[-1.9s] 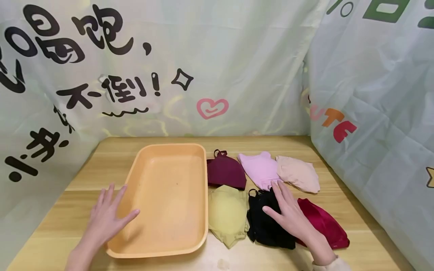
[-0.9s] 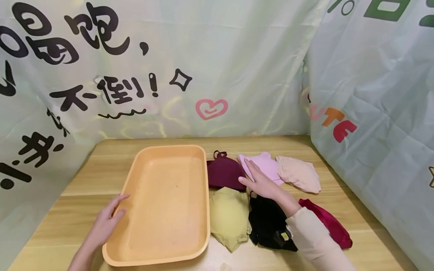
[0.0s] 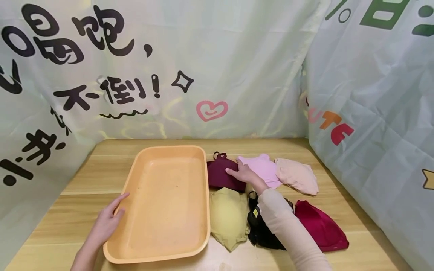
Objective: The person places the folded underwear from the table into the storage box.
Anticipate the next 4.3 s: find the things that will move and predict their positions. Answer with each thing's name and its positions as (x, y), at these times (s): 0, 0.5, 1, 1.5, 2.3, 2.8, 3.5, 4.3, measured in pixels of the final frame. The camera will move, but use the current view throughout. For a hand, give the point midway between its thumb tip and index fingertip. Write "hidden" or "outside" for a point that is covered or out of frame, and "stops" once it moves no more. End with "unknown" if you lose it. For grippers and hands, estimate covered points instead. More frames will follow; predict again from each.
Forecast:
folded burgundy bra: (225, 174) (226, 175) (225, 174) (226, 171) (229, 161) (226, 156) (215, 151) (187, 163)
right hand: (237, 164) (235, 167) (235, 167) (233, 163) (242, 151) (242, 146) (231, 144) (200, 152)

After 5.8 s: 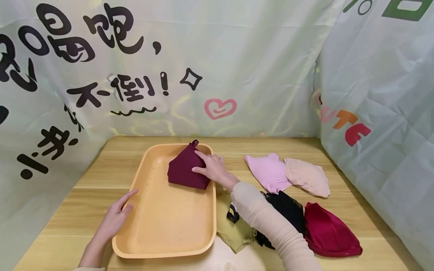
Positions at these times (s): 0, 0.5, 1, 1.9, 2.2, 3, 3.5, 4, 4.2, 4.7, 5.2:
folded burgundy bra: (189, 168) (187, 171) (187, 172) (189, 178) stops
right hand: (196, 160) (196, 162) (198, 162) (207, 164) (211, 164) (231, 166) (240, 165) (249, 165) (250, 166) (247, 172) (240, 186)

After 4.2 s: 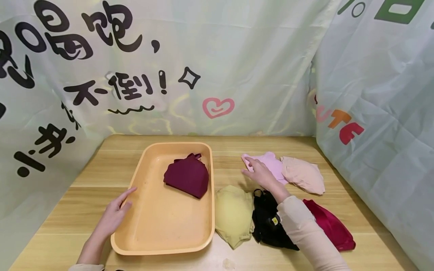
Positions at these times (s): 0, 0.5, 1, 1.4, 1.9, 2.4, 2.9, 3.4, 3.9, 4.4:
folded yellow bra: (234, 215) (234, 215) (234, 215) (234, 215) (234, 215) (234, 215) (235, 218) (235, 218) (236, 208) (239, 199)
right hand: (247, 164) (244, 170) (238, 183) (235, 192) (234, 198) (234, 200) (234, 200) (235, 199) (236, 190) (238, 188)

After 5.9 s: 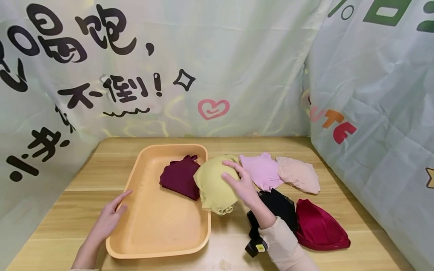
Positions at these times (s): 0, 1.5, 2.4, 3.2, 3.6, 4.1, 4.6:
folded yellow bra: (218, 184) (189, 202) (185, 219) (181, 222) stops
right hand: (226, 170) (186, 192) (178, 211) (178, 211) (180, 211) (184, 210) (188, 202)

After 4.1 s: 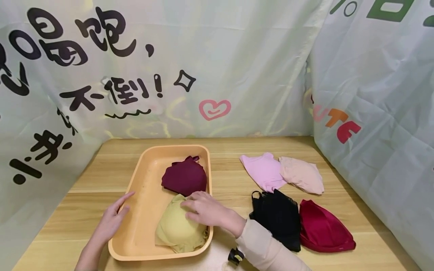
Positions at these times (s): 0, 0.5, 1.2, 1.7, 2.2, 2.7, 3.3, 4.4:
right hand: (186, 211) (189, 204) (194, 191) (199, 186) (205, 184) (212, 180) (219, 177) (226, 174)

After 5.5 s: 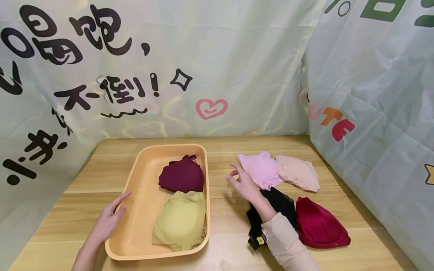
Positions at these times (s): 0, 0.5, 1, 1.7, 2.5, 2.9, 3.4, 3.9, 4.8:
right hand: (232, 171) (238, 168) (246, 167) (257, 166) (262, 165) (263, 166) (266, 163) (269, 161) (268, 168)

